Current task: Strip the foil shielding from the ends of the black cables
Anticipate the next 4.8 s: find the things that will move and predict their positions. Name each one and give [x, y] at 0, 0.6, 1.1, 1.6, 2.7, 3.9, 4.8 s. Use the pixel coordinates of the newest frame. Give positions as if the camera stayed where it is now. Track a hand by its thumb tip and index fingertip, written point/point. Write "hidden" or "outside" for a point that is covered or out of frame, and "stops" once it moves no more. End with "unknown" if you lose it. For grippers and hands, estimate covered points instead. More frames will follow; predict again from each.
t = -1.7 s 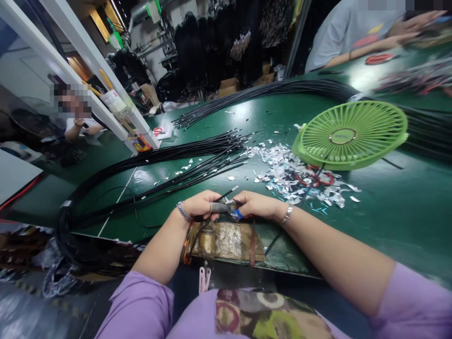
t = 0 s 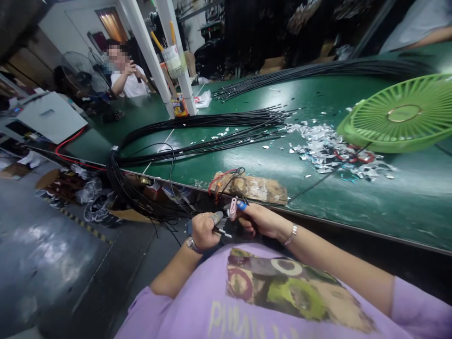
black cable with foil-wrapped ends: [218, 229] [223, 234] [225, 232] [224, 235] [220, 238] [214, 234] [263, 144]
small snips with red strap: [245, 209] [243, 213] [244, 212] [244, 213] [244, 213] [247, 217] [292, 145]
left hand: [219, 224]/[222, 216] [222, 226]/[223, 224] [222, 226]/[224, 225] [223, 227]/[226, 225] [223, 231]/[225, 222] [218, 230]/[222, 221] [279, 147]/[268, 158]
right hand: [234, 202]/[235, 219] [233, 199]/[235, 212] [234, 198]/[237, 213] [238, 195]/[235, 216] [235, 205]/[234, 217] [240, 216]/[242, 227] [274, 144]/[272, 152]

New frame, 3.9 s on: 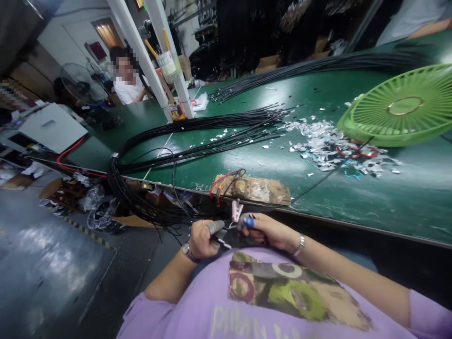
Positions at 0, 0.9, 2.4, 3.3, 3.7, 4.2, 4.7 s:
black cable with foil-wrapped ends: [217, 239] [262, 145] [258, 151] [259, 138] [254, 139] [254, 149] [257, 152]
small snips with red strap: [250, 220] [291, 145] [283, 155] [279, 149] [277, 152] [282, 155] [278, 158]
left hand: [221, 235]/[225, 225] [279, 148]/[268, 158] [256, 153]/[256, 155] [275, 140]/[262, 152] [271, 143]/[259, 151] [264, 153]/[255, 159] [262, 155]/[254, 160]
right hand: [243, 219]/[246, 230] [273, 145]/[272, 153] [270, 147]/[267, 160] [272, 149]/[272, 160] [272, 153]/[264, 159] [278, 154]/[276, 155] [274, 158]/[275, 161]

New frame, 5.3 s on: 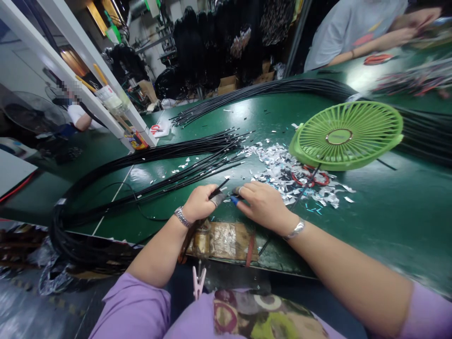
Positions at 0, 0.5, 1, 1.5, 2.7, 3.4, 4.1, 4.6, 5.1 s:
small snips with red strap: [239, 196] [239, 196] [243, 192] [249, 184] [253, 181] [246, 187] [251, 184] [253, 187] [251, 188]
left hand: [227, 195]/[219, 201] [230, 192]/[222, 196] [233, 195]/[227, 197] [229, 196]/[221, 199] [230, 190]/[220, 194] [225, 196]/[219, 193] [231, 192]/[223, 196] [232, 193]/[229, 198] [231, 193]/[224, 196]
right hand: [234, 197]/[238, 198] [232, 197]/[237, 198] [233, 194]/[230, 187] [235, 187]/[230, 184] [245, 185]/[238, 180] [229, 195]/[236, 196] [239, 189]/[237, 189] [234, 188]/[235, 198] [237, 190]/[234, 200]

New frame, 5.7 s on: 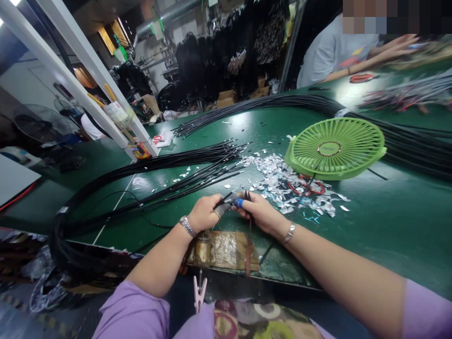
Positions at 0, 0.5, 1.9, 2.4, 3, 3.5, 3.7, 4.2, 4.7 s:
black cable with foil-wrapped ends: [222, 200] [216, 191] [217, 193] [215, 191] [215, 192] [218, 195] [218, 195] [213, 193] [219, 199]
small snips with red strap: [247, 198] [244, 198] [235, 200] [234, 201] [238, 200] [238, 201] [238, 201] [235, 207] [241, 204]
left hand: [233, 207]/[224, 211] [227, 198]/[219, 203] [227, 197]/[220, 203] [228, 195]/[221, 201] [224, 196]/[217, 202] [222, 200]/[217, 205] [222, 201]/[216, 205] [223, 195]/[218, 200] [228, 204]/[221, 208]
right hand: [231, 203]/[235, 205] [234, 198]/[237, 200] [233, 203]/[240, 213] [233, 202]/[242, 212] [234, 202]/[242, 210] [228, 202]/[236, 212] [227, 202]/[236, 211] [223, 205]/[234, 214] [228, 197]/[233, 207]

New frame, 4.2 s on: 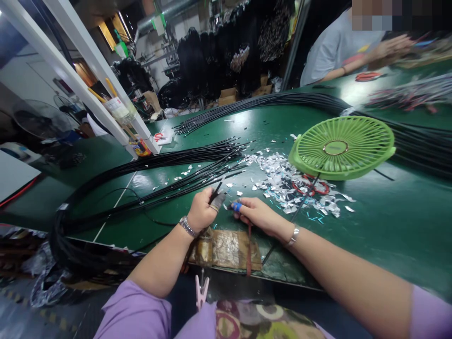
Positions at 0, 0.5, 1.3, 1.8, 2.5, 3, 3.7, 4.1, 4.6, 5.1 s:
black cable with foil-wrapped ends: [215, 191] [221, 197] [223, 193] [222, 192] [224, 196] [225, 193] [223, 192] [222, 191] [224, 195] [217, 189]
small snips with red strap: [237, 206] [244, 203] [245, 195] [245, 196] [248, 195] [252, 191] [250, 191] [250, 192] [252, 193] [269, 182]
left hand: [226, 194]/[220, 199] [230, 203]/[223, 206] [235, 201]/[227, 206] [235, 199]/[225, 204] [235, 205]/[225, 210] [238, 206]/[226, 207] [237, 203]/[226, 205] [237, 200]/[224, 205] [236, 206]/[229, 210] [232, 194]/[226, 202]
right hand: [226, 204]/[236, 212] [231, 195]/[236, 206] [233, 196]/[236, 202] [232, 201]/[236, 202] [234, 199]/[239, 203] [231, 196]/[241, 201] [236, 194]/[244, 200] [232, 195]/[239, 196] [233, 196]/[241, 203] [246, 177]/[256, 184]

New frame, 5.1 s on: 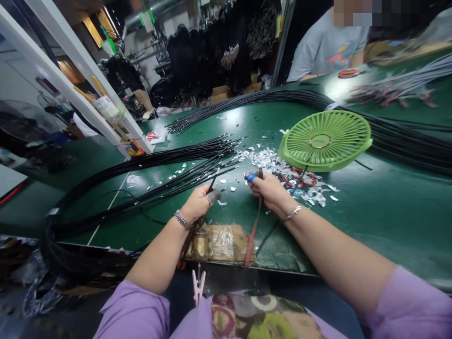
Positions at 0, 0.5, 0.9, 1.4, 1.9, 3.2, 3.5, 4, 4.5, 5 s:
small snips with red strap: [260, 176] [242, 188] [255, 178] [246, 186] [245, 187] [242, 189] [236, 195] [237, 196] [237, 196] [240, 192]
left hand: [225, 190]/[221, 198] [231, 197]/[224, 199] [229, 195]/[221, 200] [227, 195]/[220, 200] [230, 198]/[221, 203] [223, 191]/[216, 197] [219, 193]/[214, 197] [219, 194]/[214, 199] [219, 195]/[214, 201] [218, 192]/[213, 197]
right hand: [239, 173]/[248, 179] [224, 192]/[234, 194] [235, 180]/[244, 184] [229, 188]/[232, 194] [228, 192]/[231, 196] [231, 191]/[231, 189] [231, 199]/[230, 204] [233, 198]/[235, 204] [233, 198]/[236, 206] [232, 194]/[240, 201]

